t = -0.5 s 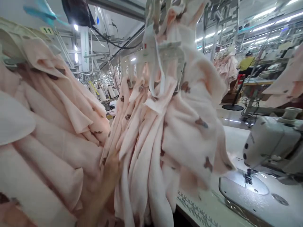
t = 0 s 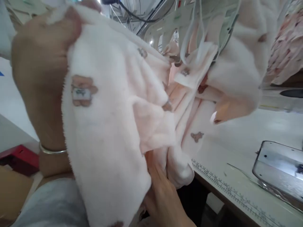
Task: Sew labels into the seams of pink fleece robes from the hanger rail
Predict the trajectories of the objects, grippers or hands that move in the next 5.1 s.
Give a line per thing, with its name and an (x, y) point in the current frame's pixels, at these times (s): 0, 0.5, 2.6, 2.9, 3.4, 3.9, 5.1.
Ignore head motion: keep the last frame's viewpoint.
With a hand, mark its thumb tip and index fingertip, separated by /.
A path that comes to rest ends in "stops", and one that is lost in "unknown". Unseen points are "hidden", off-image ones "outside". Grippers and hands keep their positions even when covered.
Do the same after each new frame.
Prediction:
pink fleece robe with bear print: (123, 120) (189, 169) (210, 141) (217, 145) (218, 153) (225, 155) (219, 154)
right hand: (145, 185)/(142, 162) (266, 128)/(265, 103) outside outside outside outside unknown

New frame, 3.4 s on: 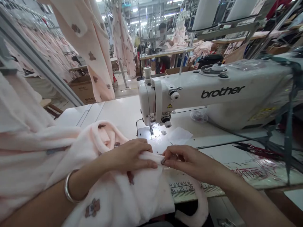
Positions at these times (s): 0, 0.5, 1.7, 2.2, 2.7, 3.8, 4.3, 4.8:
pink fleece robe with bear print: (107, 180) (110, 181) (116, 165) (116, 168) (116, 171) (119, 167) (117, 165) (116, 164)
left hand: (158, 166)/(151, 159) (166, 162)/(163, 161) (149, 133)/(147, 132) (150, 132)/(150, 132) (149, 130)/(146, 133) (148, 129)/(146, 131) (147, 127)/(145, 128) (142, 126)/(142, 127)
right hand: (166, 160)/(169, 165) (171, 160)/(175, 160) unknown

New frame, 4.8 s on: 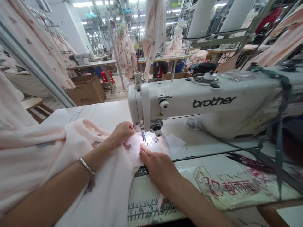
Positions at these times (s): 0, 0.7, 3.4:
pink fleece robe with bear print: (102, 173) outside hidden
left hand: (133, 132)/(133, 132) (93, 157)/(106, 157) outside/(7, 176)
right hand: (152, 161)/(143, 159) (107, 224)/(98, 185) (93, 166)/(95, 159)

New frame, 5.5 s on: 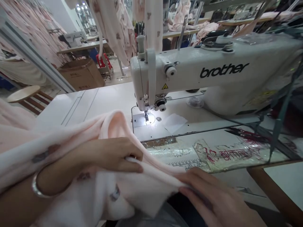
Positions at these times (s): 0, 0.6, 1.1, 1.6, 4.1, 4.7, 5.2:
pink fleece robe with bear print: (97, 173) (97, 154) (102, 157) (105, 154) (101, 145) (110, 150) (108, 141)
left hand: (142, 168)/(136, 171) (164, 185)/(162, 172) (167, 167)/(165, 161) (168, 161)/(163, 159) (143, 116)/(139, 118) (144, 115)/(141, 119) unknown
right hand: (185, 185)/(178, 184) (183, 177)/(185, 181) (176, 167)/(179, 166) (174, 159)/(177, 158) (167, 130)/(153, 118) (160, 137)/(153, 138) (155, 132)/(146, 132)

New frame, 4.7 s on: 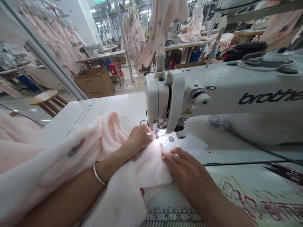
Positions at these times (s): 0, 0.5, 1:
pink fleece robe with bear print: (111, 177) (110, 165) (103, 169)
right hand: (172, 167)/(163, 167) (166, 159)/(155, 155) (162, 164)/(150, 151)

